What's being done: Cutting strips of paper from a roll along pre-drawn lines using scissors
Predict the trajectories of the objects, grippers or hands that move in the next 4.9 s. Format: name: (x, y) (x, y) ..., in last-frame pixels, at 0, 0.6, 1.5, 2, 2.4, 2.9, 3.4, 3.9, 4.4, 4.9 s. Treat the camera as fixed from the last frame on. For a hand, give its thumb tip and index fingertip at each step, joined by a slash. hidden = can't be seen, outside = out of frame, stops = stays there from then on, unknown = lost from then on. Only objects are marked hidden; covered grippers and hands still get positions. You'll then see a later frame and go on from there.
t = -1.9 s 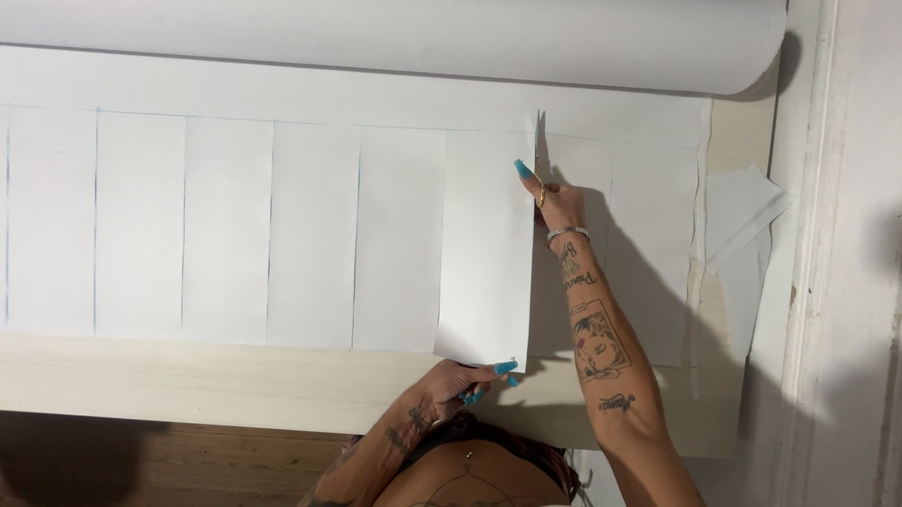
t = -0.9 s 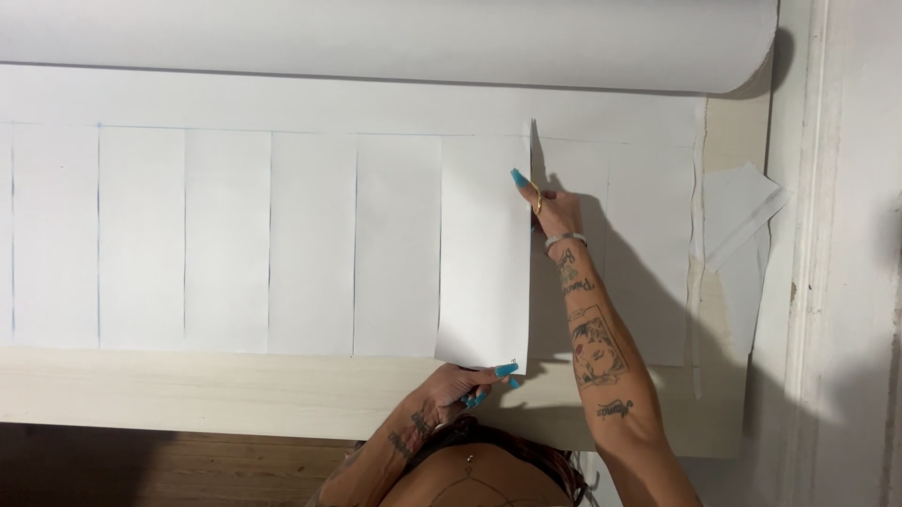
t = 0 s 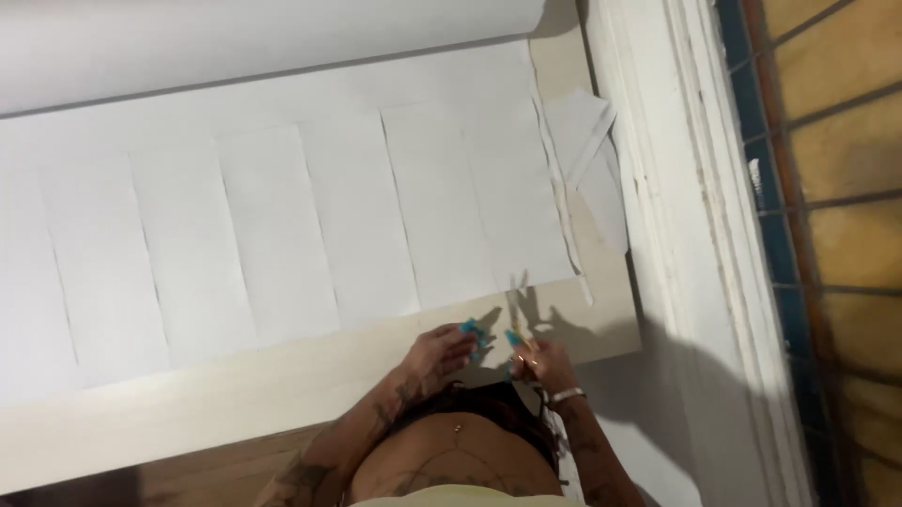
gold-handled scissors: (520, 330) (517, 324) (510, 320) (510, 320) (508, 317) (507, 308) (508, 307) (509, 291) (508, 277) (504, 260)
white paper sheet with strips: (233, 232) (251, 199) (246, 193) stops
left hand: (463, 329)/(461, 329) (489, 298)/(489, 310) (489, 297)/(486, 307) (492, 293)/(492, 312) (490, 294)/(491, 306) (491, 296)/(490, 305) (491, 293)/(489, 308) (490, 296)/(485, 315) (495, 295)/(487, 314) (495, 290)/(486, 310)
right hand: (500, 351)/(511, 370) (500, 347)/(519, 361) (495, 336)/(512, 354) (497, 340)/(510, 358) (498, 337)/(509, 355) (494, 325)/(508, 347) (496, 325)/(509, 344) (494, 302)/(513, 324) (492, 287)/(513, 307) (486, 268)/(512, 291)

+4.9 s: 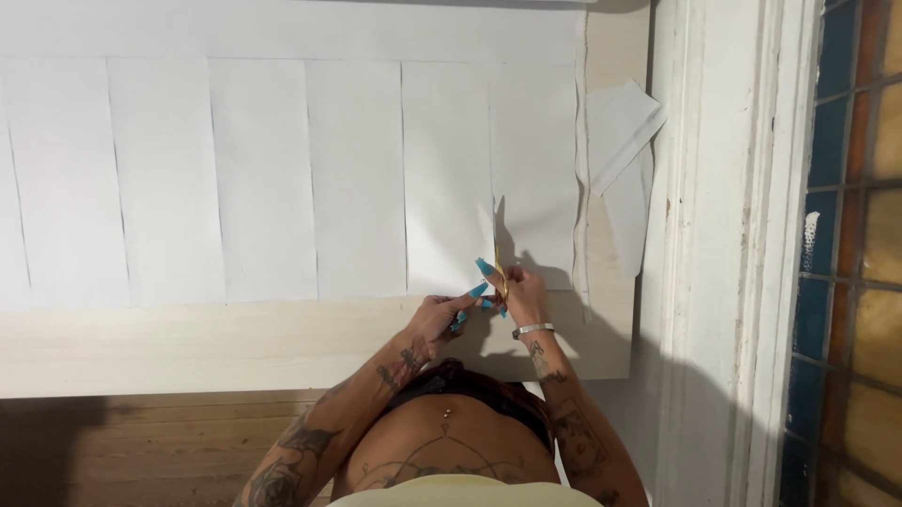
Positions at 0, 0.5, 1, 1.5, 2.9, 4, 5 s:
gold-handled scissors: (499, 256) (498, 248) (498, 245) (498, 230) (495, 190) (497, 199) (497, 219)
right hand: (479, 264)/(504, 289) (483, 260)/(505, 277) (479, 259)/(501, 280) (480, 242)/(502, 265) (476, 200)/(504, 233) (480, 209)/(508, 241) (479, 227)/(505, 257)

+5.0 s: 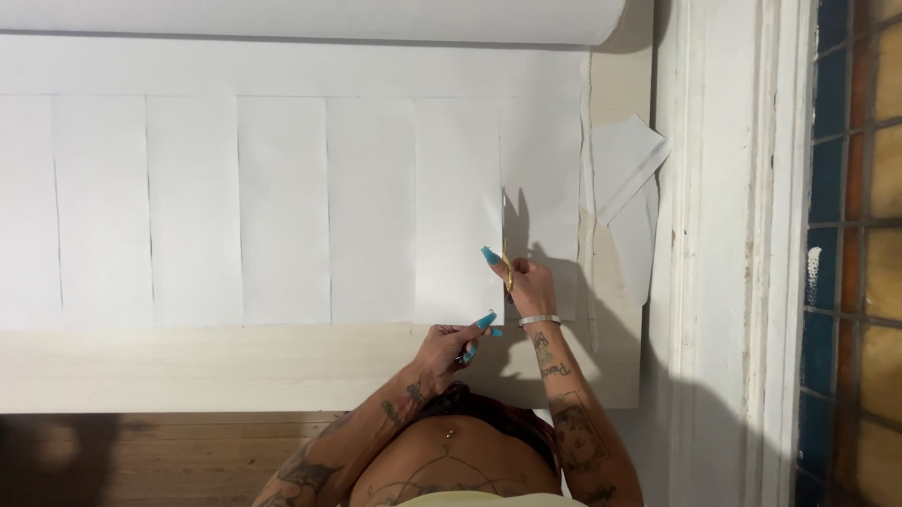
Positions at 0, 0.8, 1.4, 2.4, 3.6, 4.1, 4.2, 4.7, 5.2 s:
gold-handled scissors: (506, 248) (506, 252) (506, 250) (504, 210) (502, 214) (501, 195) (501, 194) (500, 180) (502, 162)
right hand: (488, 255)/(513, 284) (488, 261)/(512, 286) (486, 257)/(504, 283) (485, 218)/(512, 251) (483, 217)/(504, 248) (482, 202)/(506, 235) (483, 201)/(506, 235) (479, 188)/(515, 219) (480, 168)/(518, 203)

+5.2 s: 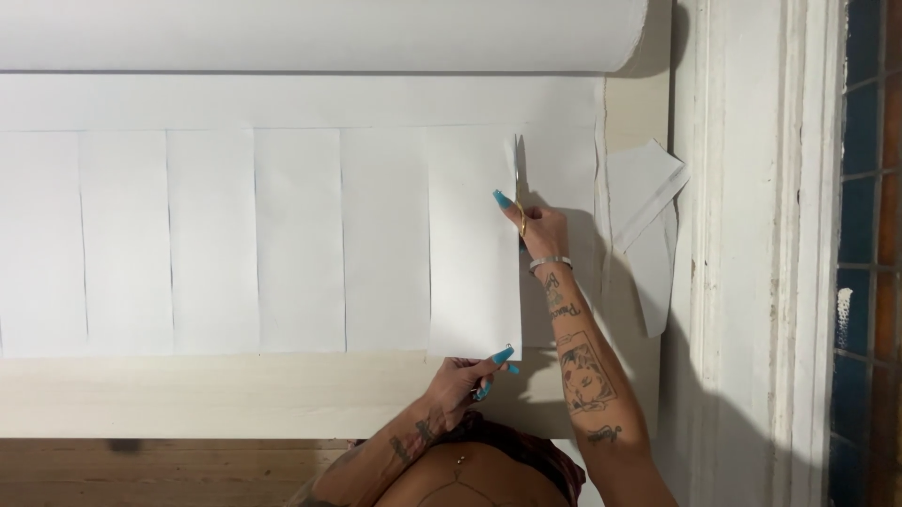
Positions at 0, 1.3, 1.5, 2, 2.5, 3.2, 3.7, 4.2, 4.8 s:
gold-handled scissors: (519, 193) (518, 161) (518, 158) (516, 155) (516, 153) (516, 152) (541, 245) (572, 367) (607, 380)
white paper sheet with strips: (257, 224) (255, 219) (256, 219) (254, 216) (255, 215) (255, 216) (254, 223) (295, 220) (295, 220)
left hand: (505, 355)/(507, 370) (503, 358)/(508, 371) (503, 356)/(508, 371) (502, 357)/(507, 370) (505, 353)/(507, 372) (503, 355)/(507, 370) (489, 361)/(496, 370) (351, 349)/(366, 353) (242, 391)/(245, 375)
right hand: (496, 199)/(535, 233) (494, 165)/(535, 201) (495, 163)/(529, 198) (494, 160)/(533, 196) (493, 157)/(530, 194) (493, 157)/(532, 191) (532, 260)/(535, 285) (555, 376)/(551, 397) (571, 383)/(579, 386)

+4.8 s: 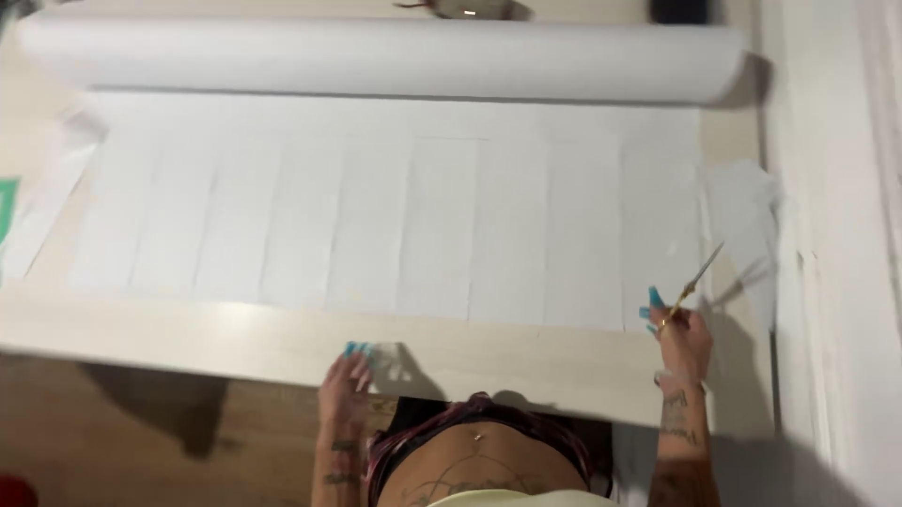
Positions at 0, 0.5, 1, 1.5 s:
gold-handled scissors: (686, 292) (687, 247) (665, 239) (668, 238)
white paper sheet with strips: (402, 213) (356, 216) stops
left hand: (356, 356)/(353, 348) (291, 313)/(302, 322) (399, 288)/(399, 293) (410, 304)/(355, 312)
right hand: (654, 298)/(660, 309) (641, 260)/(672, 275) (632, 262)/(648, 272) (641, 261)/(656, 263)

